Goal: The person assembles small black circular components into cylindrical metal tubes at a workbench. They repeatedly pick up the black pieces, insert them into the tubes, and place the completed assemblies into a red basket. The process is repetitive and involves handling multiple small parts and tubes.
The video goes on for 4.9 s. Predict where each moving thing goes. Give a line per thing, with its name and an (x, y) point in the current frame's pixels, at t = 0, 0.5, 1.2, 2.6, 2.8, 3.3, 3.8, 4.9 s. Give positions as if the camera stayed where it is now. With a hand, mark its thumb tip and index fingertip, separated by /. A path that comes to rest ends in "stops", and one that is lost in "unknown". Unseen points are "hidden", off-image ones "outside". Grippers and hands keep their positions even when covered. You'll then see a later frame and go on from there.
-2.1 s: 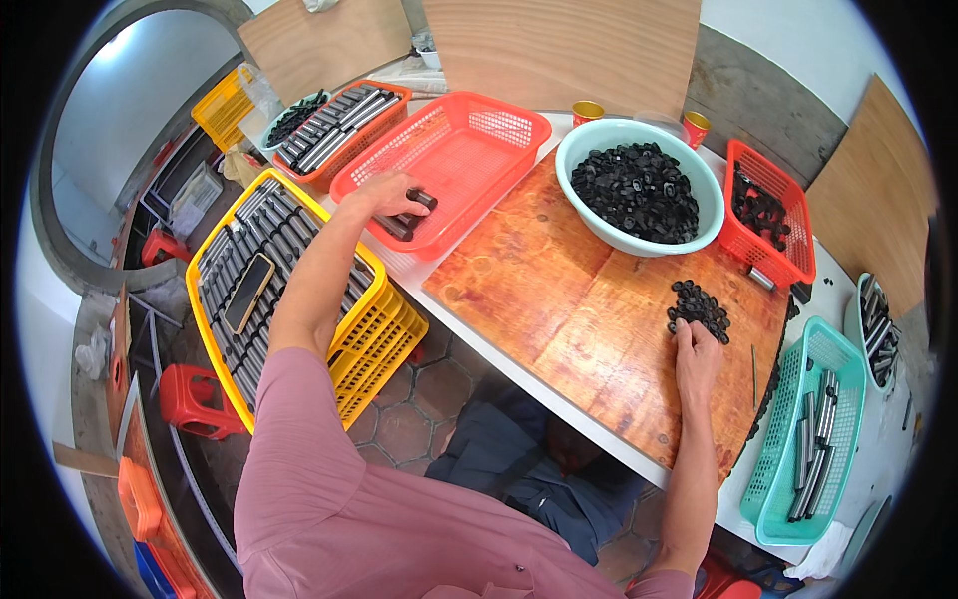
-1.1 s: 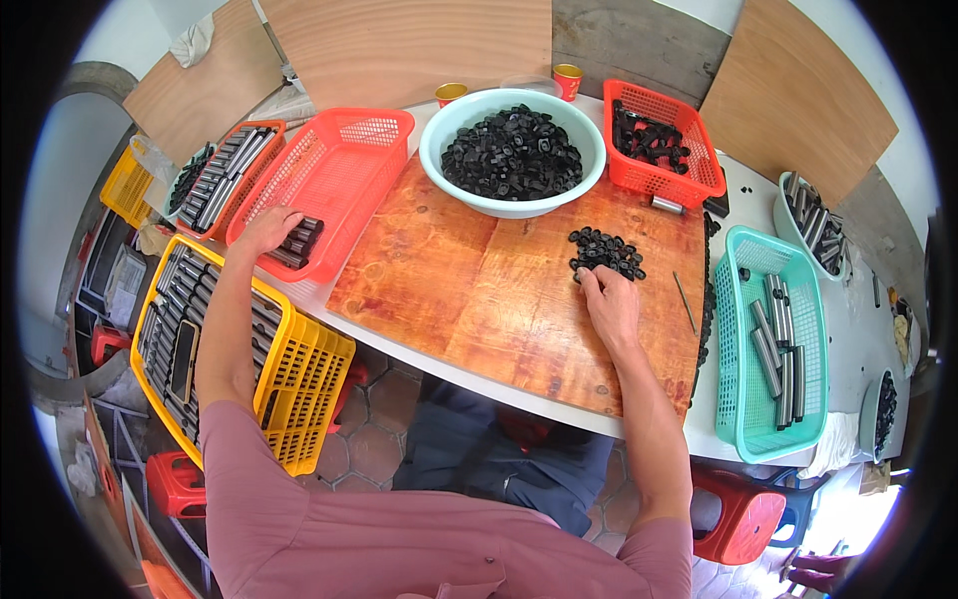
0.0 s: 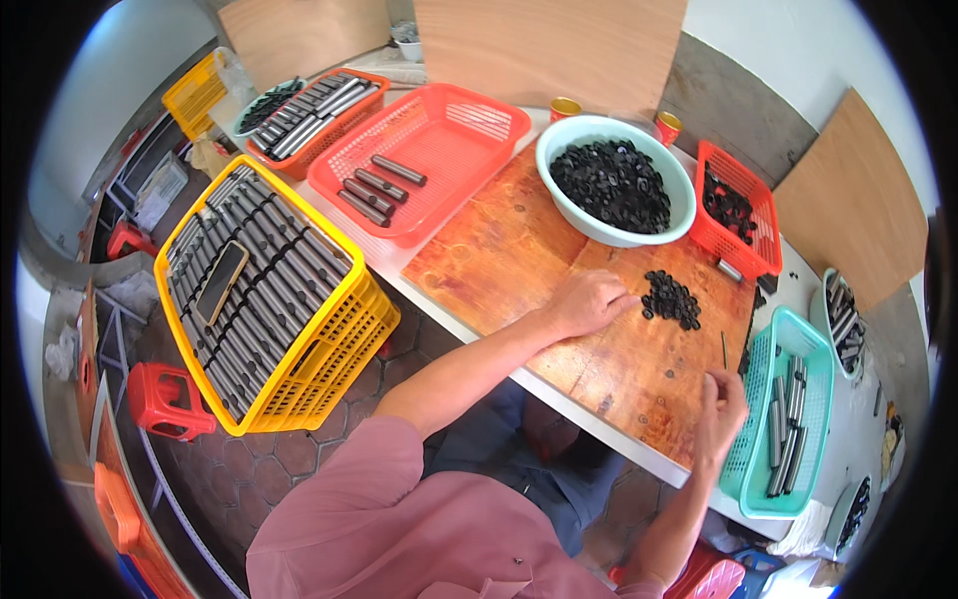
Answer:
metal tube with black fittings: (774, 434) (774, 434) (759, 434) (605, 325) (601, 328) (599, 327) (607, 335) (618, 338)
left hand: (633, 300)/(617, 300) (624, 303)/(601, 303) (620, 300)/(595, 301) (611, 298)/(619, 304) (612, 304)/(623, 301) (615, 306)/(623, 298) (617, 311)/(629, 306) (627, 318)/(640, 310)
right hand: (710, 378)/(711, 376) (781, 449)/(783, 445) (748, 449)/(760, 438) (675, 324)/(686, 316) (666, 321)/(677, 319) (656, 322)/(663, 322) (676, 324)/(680, 315) (682, 341)/(688, 330)

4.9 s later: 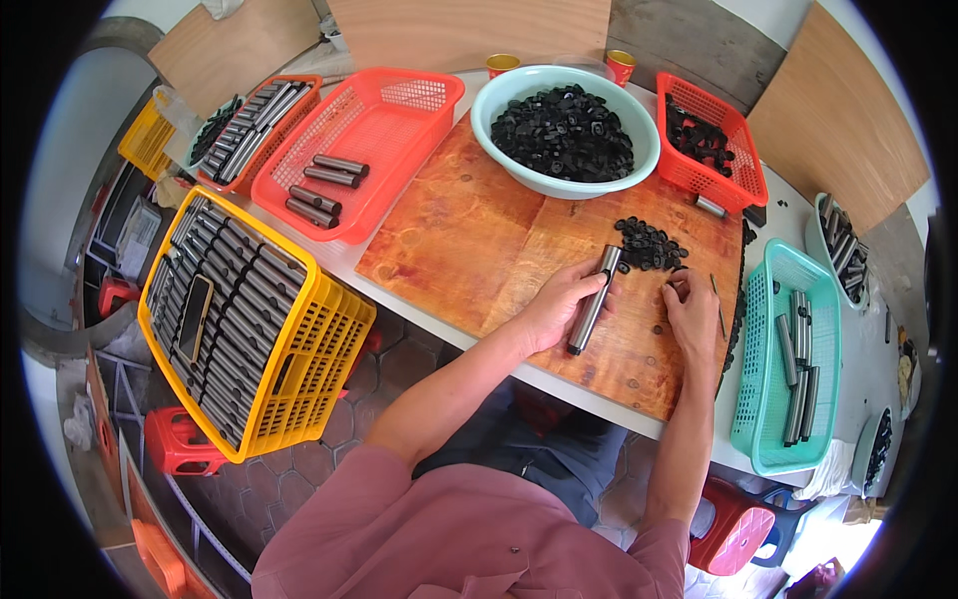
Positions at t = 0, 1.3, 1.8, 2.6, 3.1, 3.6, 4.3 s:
left hand: (601, 276)/(615, 264) (602, 285)/(616, 261) (597, 271)/(607, 269) (605, 277)/(606, 298) (612, 285)/(611, 297) (608, 294)/(612, 307) (589, 302)/(602, 280)
right hand: (669, 291)/(675, 277) (616, 296)/(623, 276) (600, 296)/(610, 282) (618, 277)/(620, 263) (625, 271)/(632, 253) (628, 273)/(635, 252) (622, 296)/(622, 279)

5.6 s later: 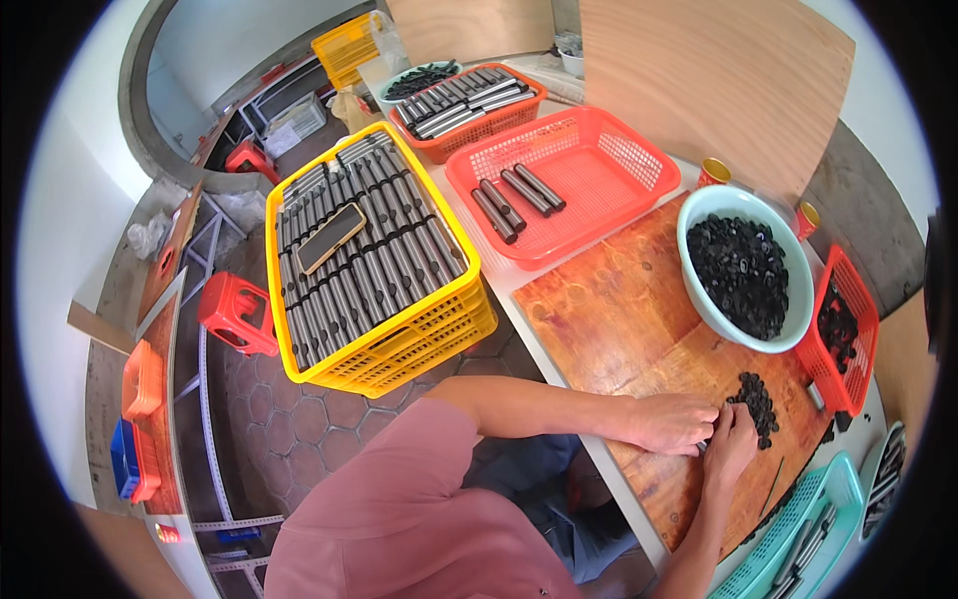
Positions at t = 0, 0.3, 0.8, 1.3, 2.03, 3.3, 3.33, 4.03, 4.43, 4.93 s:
metal tube with black fittings: (698, 443) (699, 446) (699, 449) (640, 253) (551, 187) (546, 195) stops
metal tube with black fittings: (539, 186) (539, 186) (539, 186) (539, 186) (539, 186) (536, 209) (536, 210) (532, 203) stops
metal tube with black fittings: (525, 192) (525, 192) (525, 192) (525, 192) (525, 192) (526, 217) (526, 217) (523, 211) stops
left hand: (690, 455)/(695, 436) (689, 461)/(697, 441) (693, 454)/(695, 438) (632, 280)/(650, 246) (541, 180)/(555, 182) (552, 213)/(539, 185) (552, 212)/(539, 184) (544, 207)/(541, 188) (536, 183)/(538, 181) (548, 214)/(543, 185)
right hand: (730, 407)/(727, 416) (728, 410)/(727, 421) (740, 411)/(735, 417) (752, 415)/(742, 419) (744, 410)/(737, 421) (735, 406)/(731, 418) stops

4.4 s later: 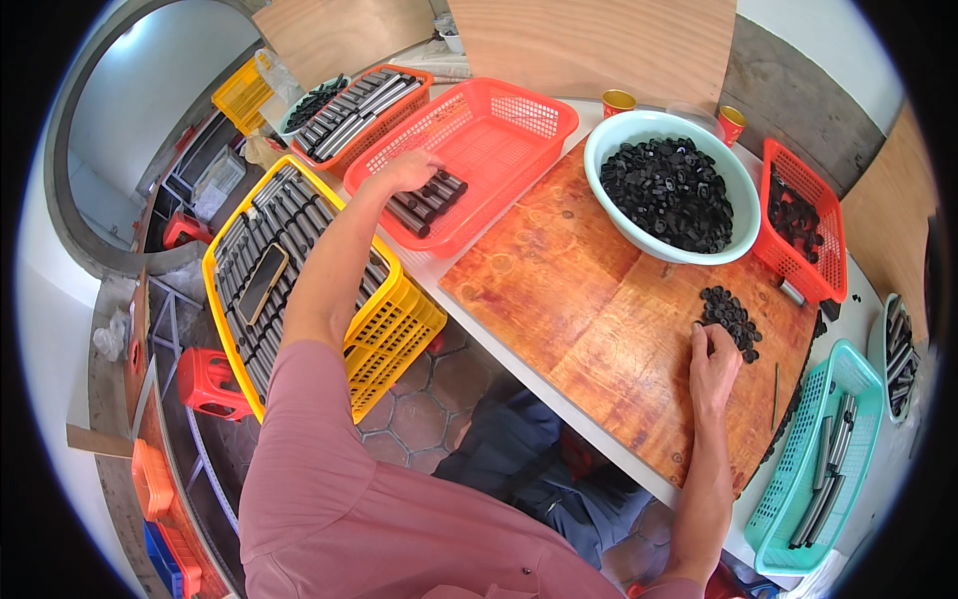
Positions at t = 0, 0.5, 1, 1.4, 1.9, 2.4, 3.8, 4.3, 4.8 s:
left hand: (439, 169)/(442, 167) (458, 195)/(448, 169) (440, 215)/(445, 168) (429, 222)/(442, 169) (427, 223)/(440, 168) (423, 227)/(440, 169) (430, 174)/(441, 163) stops

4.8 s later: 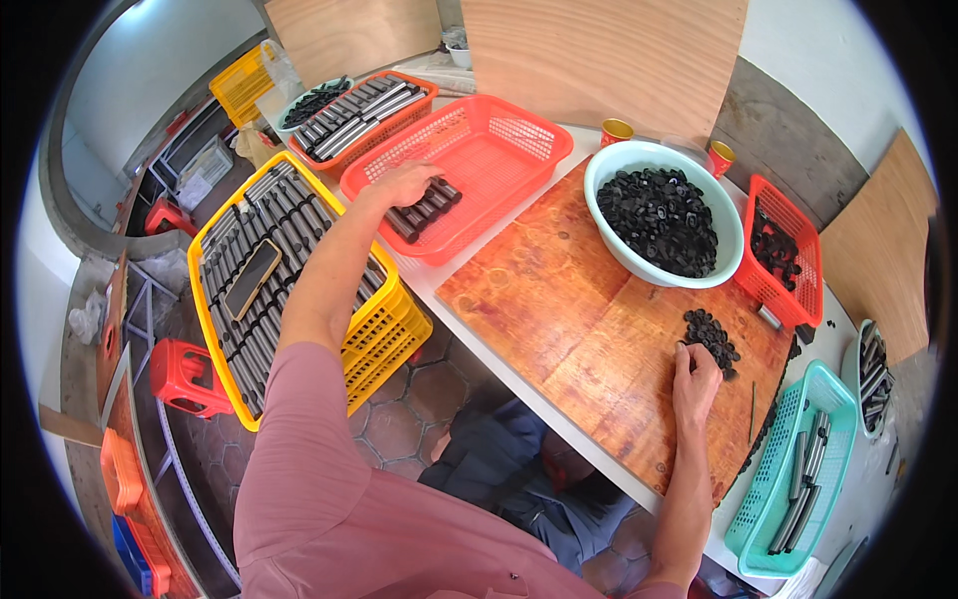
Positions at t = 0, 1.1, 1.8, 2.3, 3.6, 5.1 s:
metal tube with black fittings: (798, 464) (798, 464) (797, 464) (739, 391) (669, 351) (668, 355)
left hand: (424, 182)/(439, 173) (645, 329)/(654, 320) (643, 329)/(649, 323) (710, 360)/(725, 348) (673, 336)/(685, 338) (676, 342)/(685, 338)
right hand: (683, 346)/(683, 356) (816, 441)/(815, 441) (794, 469)/(800, 465) (732, 402)/(734, 397) (698, 364)/(708, 355) (701, 371)/(707, 365)

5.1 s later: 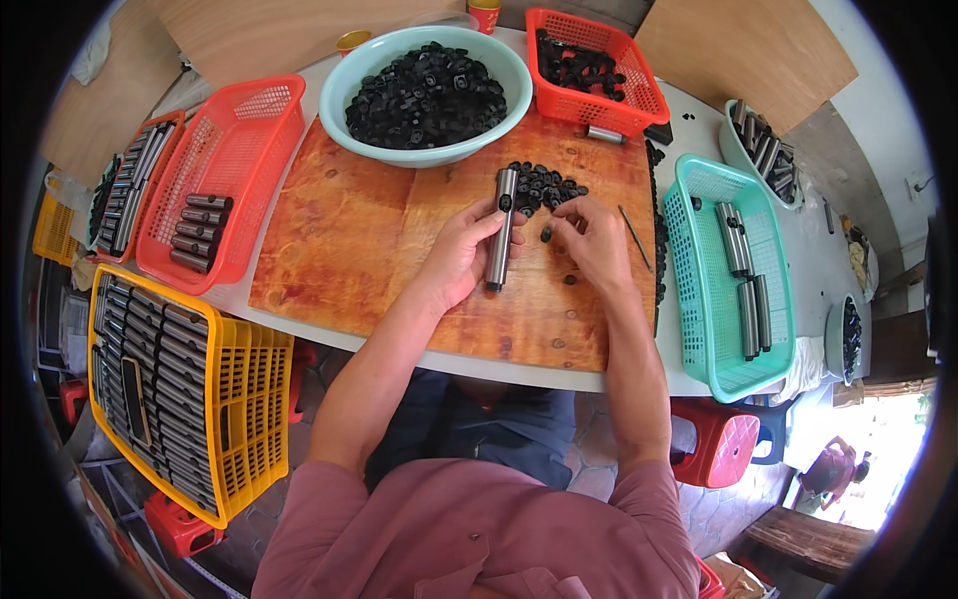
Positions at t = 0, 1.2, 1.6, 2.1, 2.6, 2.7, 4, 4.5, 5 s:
metal tube with black fittings: (501, 229) (514, 241) (508, 243) (503, 253) (515, 250) (515, 247) (511, 255) (505, 260) (523, 268)
left hand: (502, 211)/(514, 201) (514, 219)/(524, 199) (514, 214)/(527, 204) (511, 217)/(522, 236) (526, 229)/(536, 243) (525, 232)/(534, 244) (510, 272)/(511, 250) (511, 274)/(510, 256) (527, 281)/(515, 264)
right hand: (553, 225)/(558, 215) (530, 230)/(535, 210) (526, 229)/(529, 210) (527, 213)/(526, 196) (545, 212)/(546, 188) (544, 212)/(544, 189) (540, 261)/(536, 242) (506, 206)/(516, 214) (527, 209)/(535, 219)

